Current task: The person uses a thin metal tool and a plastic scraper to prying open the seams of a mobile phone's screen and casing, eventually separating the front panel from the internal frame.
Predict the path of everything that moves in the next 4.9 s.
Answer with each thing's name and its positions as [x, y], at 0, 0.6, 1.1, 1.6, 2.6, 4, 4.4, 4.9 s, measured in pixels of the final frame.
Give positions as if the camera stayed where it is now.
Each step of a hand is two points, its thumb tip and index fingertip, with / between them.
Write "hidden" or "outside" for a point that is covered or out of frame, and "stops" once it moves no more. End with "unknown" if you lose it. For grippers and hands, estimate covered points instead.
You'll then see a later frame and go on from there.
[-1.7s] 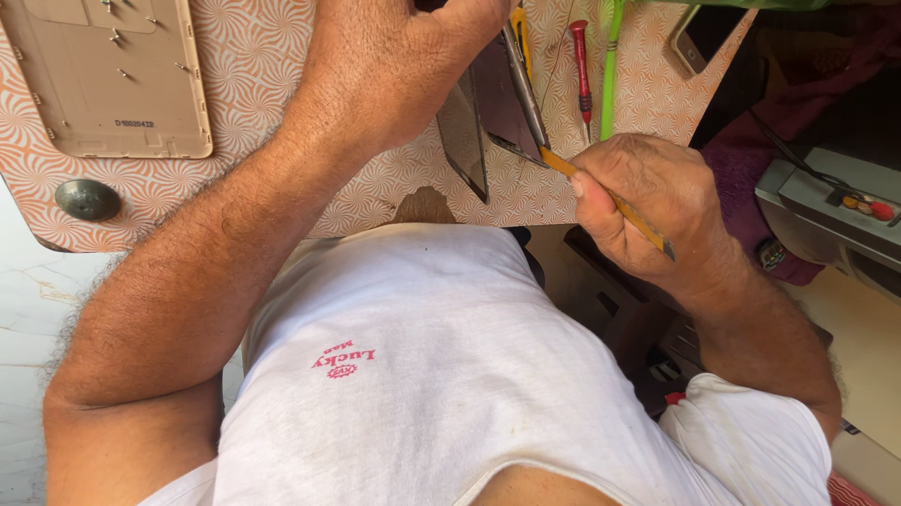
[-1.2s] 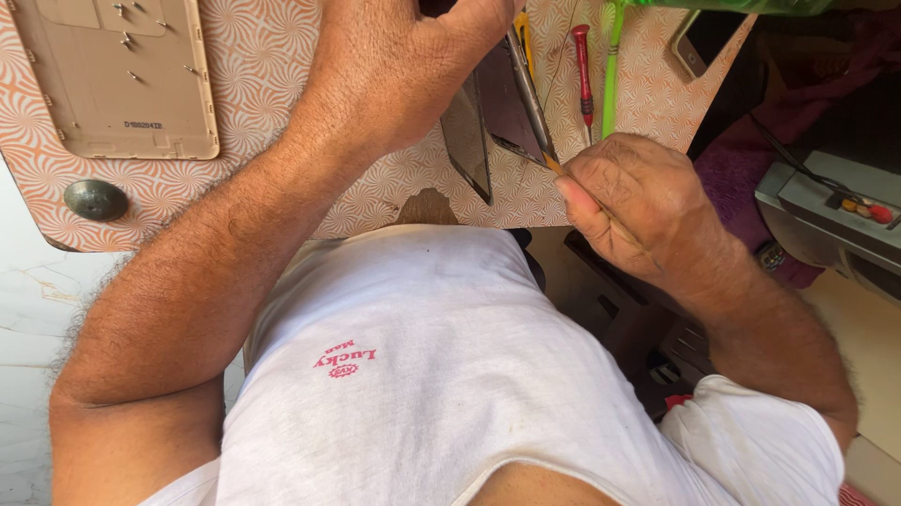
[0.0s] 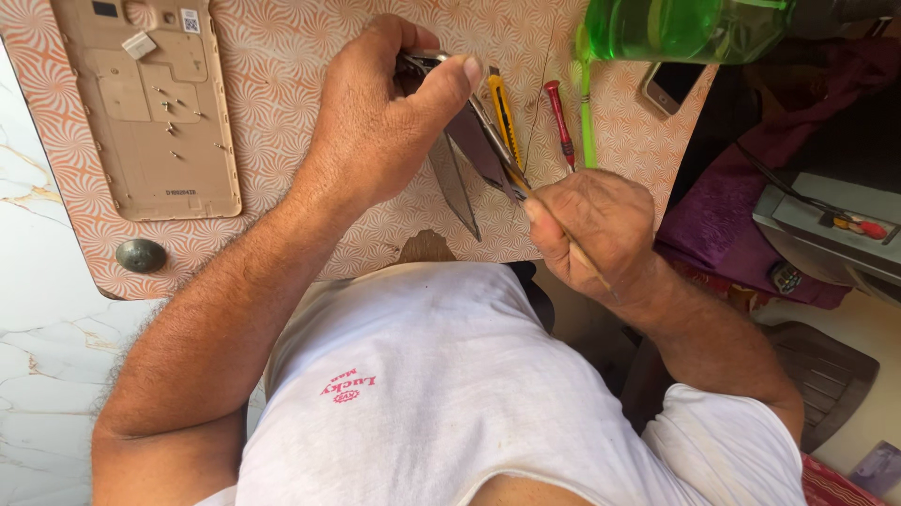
flat yellow metal blade: [566, 236] [569, 236] [549, 214] [549, 213] [543, 212] [561, 174] [555, 187] [547, 195]
right hand: [527, 203]/[537, 200] [524, 198]/[535, 191] [508, 183]/[520, 176] [506, 174]/[516, 167] [497, 174]/[508, 168] [499, 149]/[516, 172] [497, 159]/[514, 175] [502, 168]/[516, 178]

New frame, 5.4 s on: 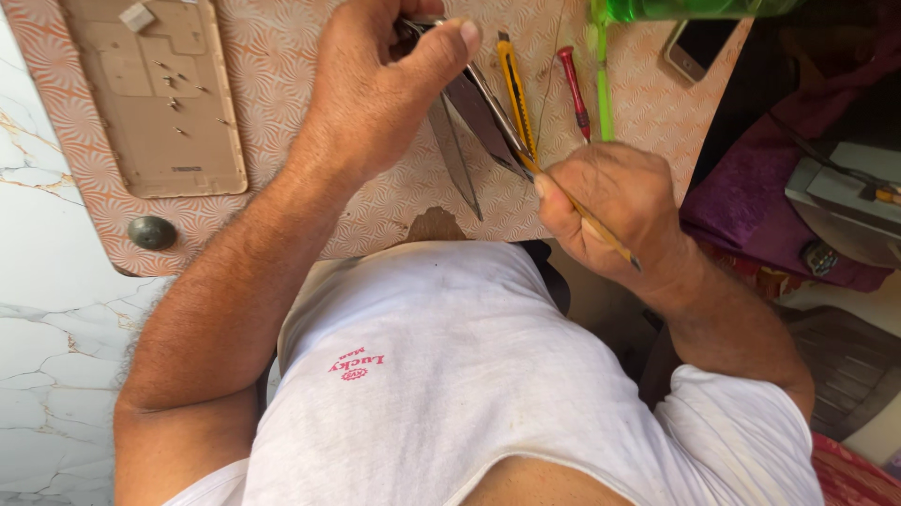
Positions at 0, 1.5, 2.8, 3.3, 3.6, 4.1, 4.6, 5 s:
opened smartphone with loose front panel: [474, 103] [476, 102] [467, 86] [465, 86] [469, 84] [466, 85] [471, 90] [469, 98]
flat yellow metal blade: [580, 211] [566, 220] [558, 205] [559, 194] [546, 178] [540, 179] [560, 185] [638, 148]
left hand: [465, 35]/[446, 28] [462, 31]/[438, 15] [458, 32]/[439, 15] [457, 21]/[437, 8] [462, 25]/[441, 8] [464, 29]/[440, 11] [466, 27]/[438, 11] [451, 15]/[438, 5]
right hand: [541, 184]/[554, 185] [530, 192]/[558, 187] [522, 178]/[545, 167] [522, 166]/[545, 157] [514, 139]/[538, 147] [506, 158]/[533, 144] [522, 143]/[543, 152] [586, 125]/[588, 131]

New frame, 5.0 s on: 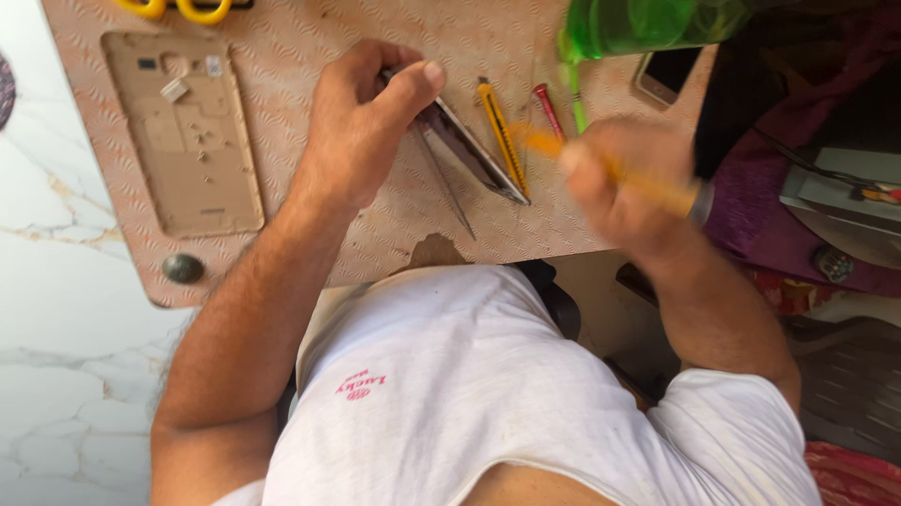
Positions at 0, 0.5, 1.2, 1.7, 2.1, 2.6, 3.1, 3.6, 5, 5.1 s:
opened smartphone with loose front panel: [458, 138] [463, 124] [483, 98] [465, 108] [424, 93] [416, 94] [422, 96] [440, 133] [463, 170] [462, 174]
flat yellow metal blade: [612, 169] [590, 88] [624, 102] [661, 117] stops
left hand: [433, 71]/[426, 64] [409, 45]/[418, 64] [367, 11]/[430, 39] [415, 72]/[422, 51] [389, 90]/[434, 9] [323, 90]/[417, 15] [319, 60]/[425, 23] [396, 130]/[437, 73] [466, 275]/[451, 102] [465, 276]/[454, 105]
right hand: [558, 152]/[564, 158] [548, 121]/[572, 141] [564, 101]/[551, 97] [555, 118]/[528, 110] [484, 203]/[519, 113] [436, 204]/[499, 140] [448, 194]/[489, 107] [514, 200]/[524, 113] [459, 250]/[497, 147] [454, 235]/[490, 158]

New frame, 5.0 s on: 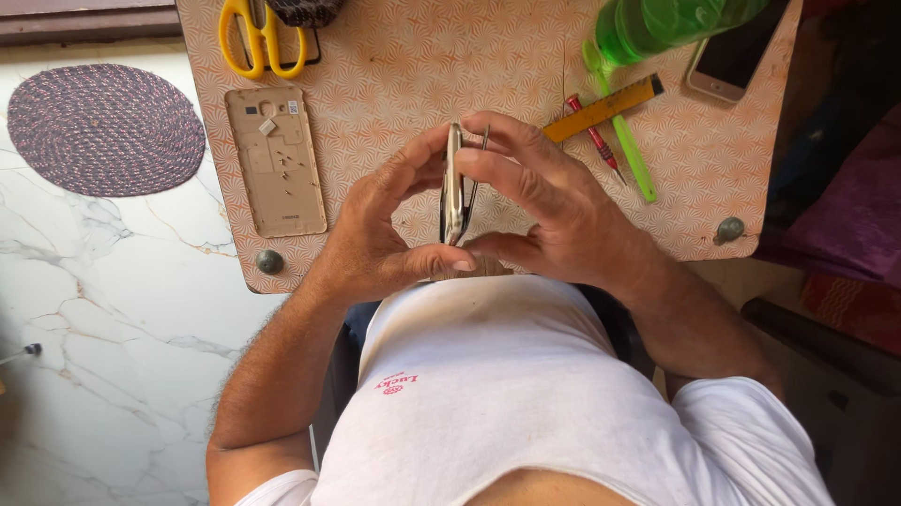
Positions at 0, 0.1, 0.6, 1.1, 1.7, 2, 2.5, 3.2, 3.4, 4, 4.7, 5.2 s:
opened smartphone with loose front panel: [455, 186] [455, 190] [461, 199] [460, 177] [461, 160] [459, 154] [459, 156] [472, 216] [473, 219] [496, 203] stops
left hand: [465, 280]/[447, 131] [464, 282]/[448, 133] [450, 278]/[449, 154] [464, 268]/[449, 134] [479, 242]/[446, 121] [491, 223]/[435, 109] [508, 205]/[428, 93] [431, 172]/[454, 110] [427, 175]/[458, 121] [456, 180]/[459, 111] [447, 182]/[460, 114] [453, 181]/[452, 115]
right hand: [465, 260]/[464, 160] [461, 246]/[465, 171] [455, 224]/[482, 193] [485, 238]/[485, 148] [489, 189]/[477, 106] [488, 164]/[478, 106] [496, 147]/[482, 103] [459, 154]/[447, 137] [460, 151]/[445, 138] [529, 135]/[512, 115] [546, 130]/[538, 114] [551, 138]/[540, 119]

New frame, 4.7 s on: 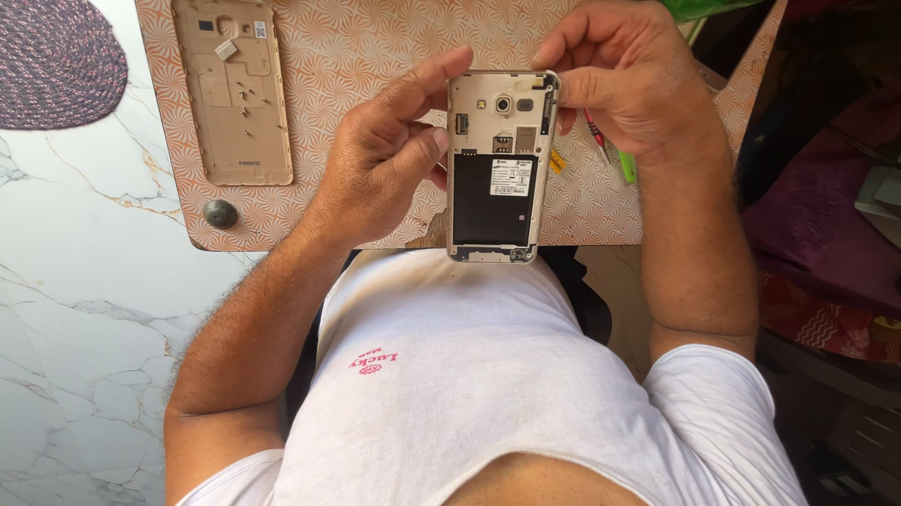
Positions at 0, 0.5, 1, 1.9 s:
opened smartphone with loose front panel: [498, 166] [496, 169] [469, 144] [447, 82]
left hand: [436, 135]/[460, 54] [444, 134]/[449, 54] [503, 179]/[461, 62] [421, 80]/[427, 19]
right hand: [553, 86]/[546, 66] [559, 95]/[548, 72] [513, 97]/[508, 66] [483, 137]/[491, 97]

